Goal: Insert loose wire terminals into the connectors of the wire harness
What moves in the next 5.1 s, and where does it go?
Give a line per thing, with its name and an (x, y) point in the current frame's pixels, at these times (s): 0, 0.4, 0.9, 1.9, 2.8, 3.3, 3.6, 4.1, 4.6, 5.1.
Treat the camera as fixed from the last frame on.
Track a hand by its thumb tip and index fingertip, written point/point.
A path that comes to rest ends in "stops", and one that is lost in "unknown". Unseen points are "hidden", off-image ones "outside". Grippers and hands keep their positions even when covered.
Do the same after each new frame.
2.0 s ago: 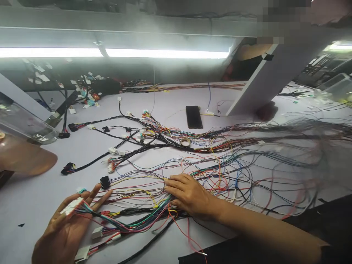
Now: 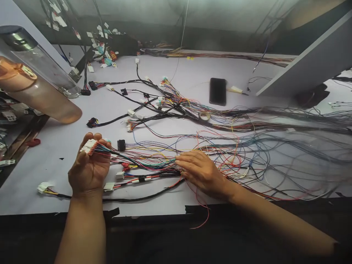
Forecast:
white multi-pin connector with colored wires: (89, 147) (62, 184) (86, 193) (83, 193) (90, 187) (90, 191) (87, 188) (88, 158) (87, 159) hidden
left hand: (89, 151)/(90, 136) (59, 195)/(58, 167) (102, 195)/(118, 171) (104, 184)/(115, 185) (108, 178)/(122, 174) (107, 177)/(121, 176) (105, 174)/(123, 172) (102, 150)/(120, 146) stops
right hand: (183, 172)/(176, 164) (140, 193)/(144, 186) (144, 196)/(155, 196) (164, 164)/(167, 162) (182, 157)/(178, 155) (231, 158)/(226, 155) (226, 169)/(223, 167) (200, 178)/(195, 168) (218, 185)/(213, 175) (200, 160)/(205, 162)

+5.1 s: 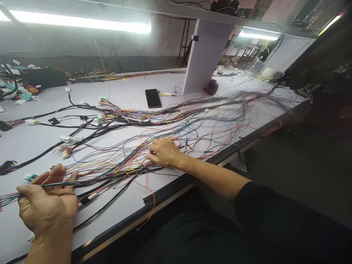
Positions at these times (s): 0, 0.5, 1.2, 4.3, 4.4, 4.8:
white multi-pin connector with colored wires: hidden hidden hidden hidden (3, 197) outside
right hand: (147, 156)/(153, 156) (159, 137)/(162, 141) (180, 128)/(182, 128) (180, 183)/(183, 181) (190, 175)/(193, 177) (193, 104)/(196, 107)

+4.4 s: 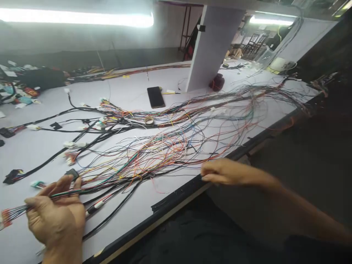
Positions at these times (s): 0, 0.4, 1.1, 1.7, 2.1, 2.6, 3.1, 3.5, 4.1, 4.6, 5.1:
white multi-pin connector with colored wires: (4, 219) (3, 223) (13, 222) outside outside outside (33, 160) (44, 152) (44, 155) (67, 151) (67, 151)
black connector with thin colored wires: (72, 175) (72, 175) (72, 175) (72, 175) (72, 175) (72, 175) (72, 175) (47, 181) (19, 191) outside outside
left hand: (16, 203)/(47, 190) (20, 203)/(49, 190) (21, 201)/(50, 191) (13, 228)/(37, 219) (16, 245)/(40, 235) (14, 222)/(42, 211) (65, 187)/(52, 176) (57, 182)/(47, 172) (23, 193)/(5, 185) outside outside
right hand: (197, 183)/(200, 185) (201, 108)/(203, 111) (139, 129)/(138, 137) (166, 117)/(166, 108) (120, 188)/(112, 178) (105, 209)/(116, 209) (83, 170)/(104, 176) (90, 164)/(104, 173) (91, 159)/(101, 168) (88, 160)/(86, 152) (83, 182)/(94, 179)

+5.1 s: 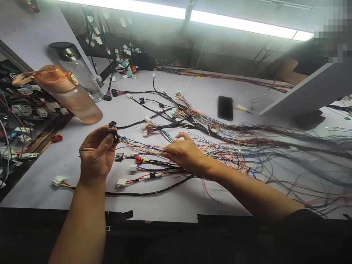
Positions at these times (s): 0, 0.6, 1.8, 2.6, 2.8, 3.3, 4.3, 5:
black connector with thin colored wires: (113, 136) (122, 138) (114, 132) (109, 130) (108, 130) (108, 130) (94, 152) (95, 168)
taped red wire branch with white connector: (153, 175) (153, 175) (153, 175) (153, 176) (151, 194) (152, 192) stops
left hand: (113, 138)/(105, 128) (119, 139)/(117, 131) (102, 131)/(115, 126) (95, 129)/(109, 126) (94, 127)/(108, 127) (94, 127)/(107, 127) (78, 151)/(96, 150) (81, 169)/(96, 164)
right hand: (163, 154)/(166, 156) (152, 157)/(150, 148) (153, 161)/(154, 142) (176, 189)/(170, 185) (176, 208)/(172, 202) (174, 202)/(172, 187) (185, 171)/(188, 160) (188, 159)/(187, 157)

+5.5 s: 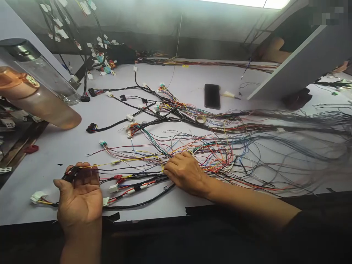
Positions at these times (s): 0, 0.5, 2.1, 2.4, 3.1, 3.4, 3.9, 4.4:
black connector with thin colored wires: (71, 175) (78, 170) (81, 151) (77, 156) (88, 156) (84, 152) (86, 155) (89, 155)
loose yellow wires: (163, 168) (157, 177) (132, 204) (154, 168) (154, 168) (149, 166) (130, 184) (131, 186)
left hand: (56, 176)/(72, 170) (60, 176)/(77, 166) (60, 148)/(82, 146) (61, 157)/(75, 154) (75, 158)/(87, 155) (71, 154)/(84, 149) (76, 159)/(85, 152) (82, 158)/(87, 153)
right hand: (165, 170)/(168, 172) (159, 181)/(166, 182) (151, 213)/(144, 201) (197, 153)/(189, 154) (201, 172)/(198, 168) (159, 179)/(163, 174) (150, 186)/(146, 188) (148, 188)/(148, 192)

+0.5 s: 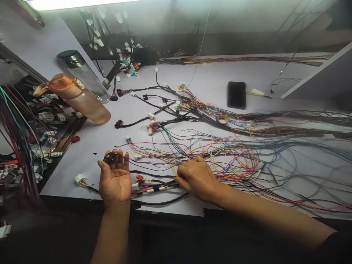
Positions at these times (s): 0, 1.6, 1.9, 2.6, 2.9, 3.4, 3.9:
black connector with thin colored wires: (109, 158) (112, 142) (108, 147) (116, 148) (113, 144) (115, 146) (117, 147)
loose yellow wires: (175, 174) (153, 195) (174, 164) (174, 164) (169, 162) (152, 176) (152, 179)
left hand: (96, 162)/(108, 155) (97, 138)/(113, 139) (97, 146)/(107, 145) (107, 148)/(116, 146) (104, 145)/(113, 141) (107, 149)/(114, 143) (111, 149)/(115, 145)
right hand: (177, 177)/(184, 179) (172, 206)/(165, 194) (220, 154)/(211, 154) (223, 173)/(219, 169) (178, 175)/(182, 171) (168, 181)/(164, 182) (167, 183)/(167, 187)

